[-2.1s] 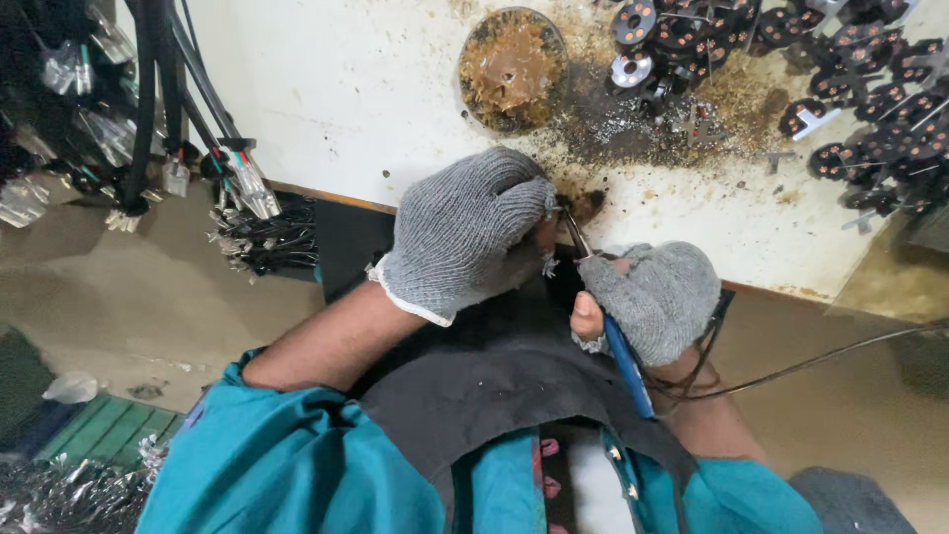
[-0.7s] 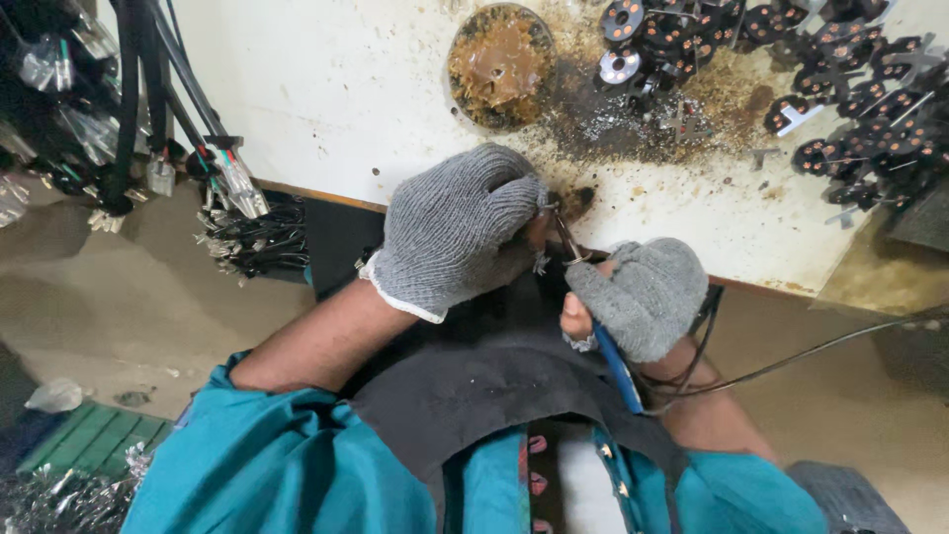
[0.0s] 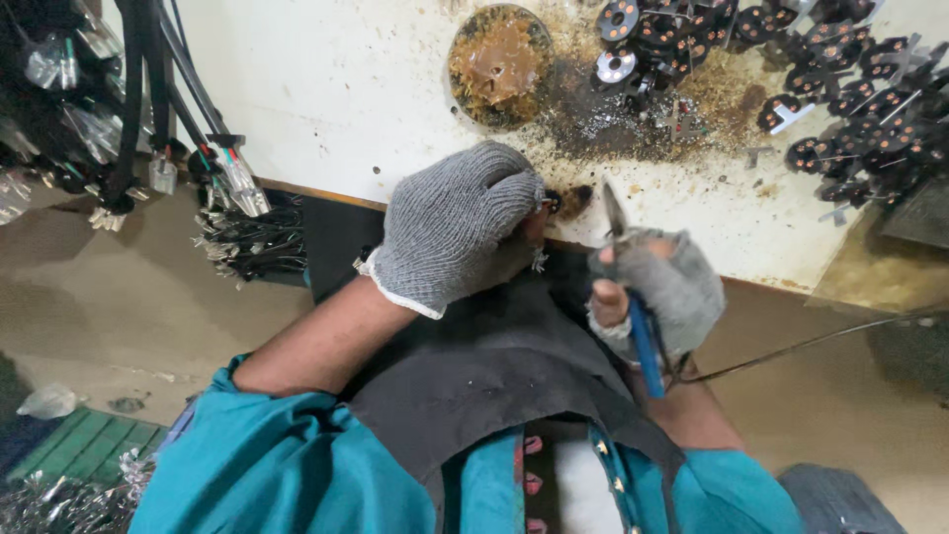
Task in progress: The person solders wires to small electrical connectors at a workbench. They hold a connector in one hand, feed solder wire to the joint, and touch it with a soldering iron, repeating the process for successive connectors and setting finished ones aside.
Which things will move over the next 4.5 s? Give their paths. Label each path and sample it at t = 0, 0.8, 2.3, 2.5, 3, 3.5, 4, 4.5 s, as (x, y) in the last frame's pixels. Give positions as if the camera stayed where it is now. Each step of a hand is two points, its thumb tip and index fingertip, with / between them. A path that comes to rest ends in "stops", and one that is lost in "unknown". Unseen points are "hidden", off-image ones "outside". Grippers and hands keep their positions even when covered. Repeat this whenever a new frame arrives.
blue-handled soldering iron: (635, 294) (752, 148) (664, 214) (636, 225) (681, 230) (672, 234) (657, 239) (657, 240)
round black connector with metal tab: hidden (645, 103) (603, 166) (603, 173) (604, 181) (606, 183) (586, 197) (585, 201)
right hand: (618, 260)/(625, 258) (659, 82)/(695, 94) (610, 190)/(617, 173) (591, 204)/(586, 195) (596, 204)/(610, 191) (580, 213)/(632, 208) (591, 208)/(599, 193) (588, 216)/(597, 196)

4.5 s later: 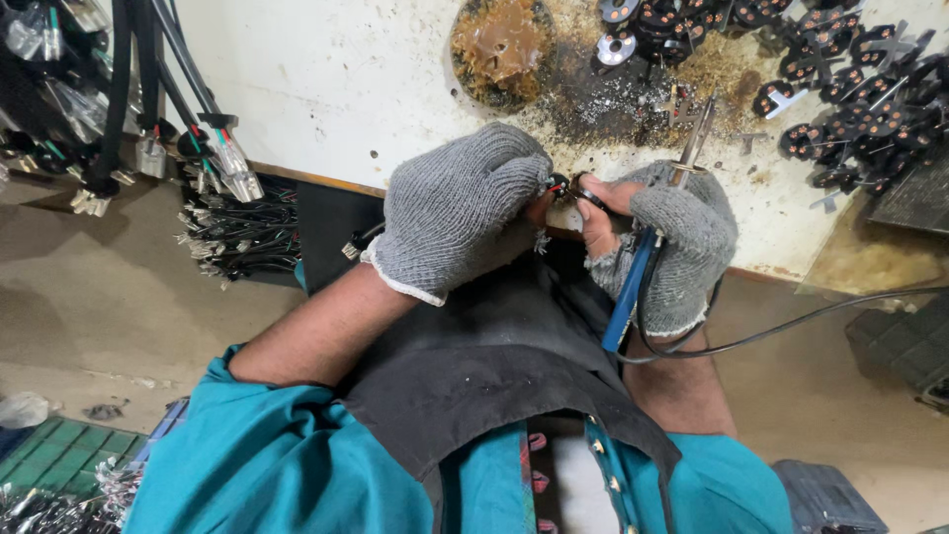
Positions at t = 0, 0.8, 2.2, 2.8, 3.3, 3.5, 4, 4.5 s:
blue-handled soldering iron: (655, 227) (665, 211) (649, 238) (650, 235) (646, 233) (662, 231) (661, 257) (658, 213)
black cable with soldered round connector: (553, 187) (552, 178) (555, 183) (554, 186) (555, 187) (555, 186) (515, 224) (539, 93)
left hand: (536, 207)/(542, 169) (542, 196)/(536, 175) (537, 221)/(544, 172) (535, 219)/(545, 178) (536, 221)/(544, 178) (532, 215)/(540, 183) (505, 249)/(511, 189) unknown
right hand: (586, 204)/(597, 183) (582, 190)/(606, 185) (576, 208)/(612, 235) (577, 204)/(619, 232) (577, 196)/(612, 216) (583, 191)/(607, 178) (583, 221)/(608, 187) (578, 191)/(625, 166)

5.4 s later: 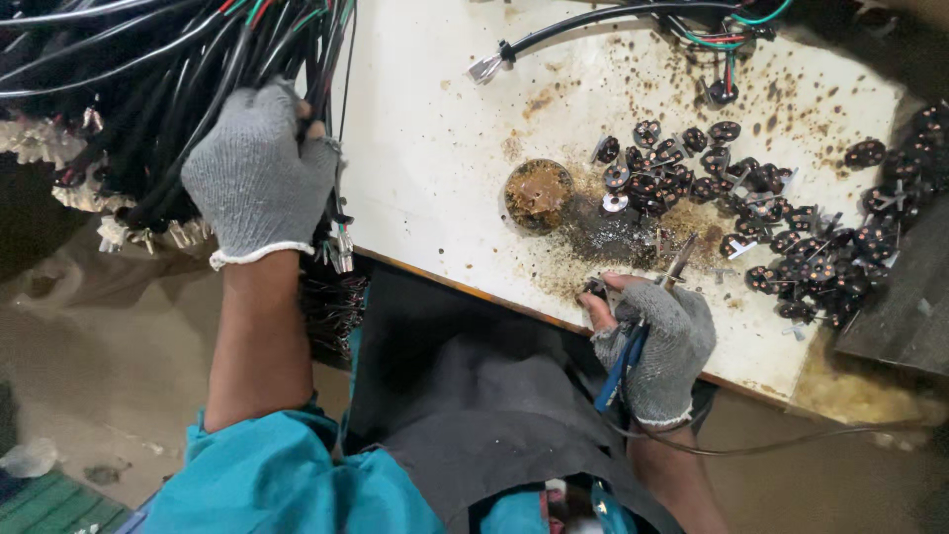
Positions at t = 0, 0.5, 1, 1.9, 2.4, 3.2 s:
blue-handled soldering iron: (642, 326) (696, 387) (660, 385) (667, 368) (653, 373) (648, 335)
black cable with red and green wires: (297, 96) (577, 356) (562, 338) (547, 329) (545, 330) (459, 216)
left hand: (320, 138)/(297, 123) (507, 374)/(520, 351) (544, 366)/(546, 336) (564, 342)/(555, 327) (561, 346)/(548, 327) (496, 224)/(477, 225)
right hand: (584, 300)/(613, 282) (613, 350)/(616, 341) (588, 340)/(592, 335) (590, 341)/(596, 332) (590, 343)/(598, 338) (574, 315)/(608, 312)

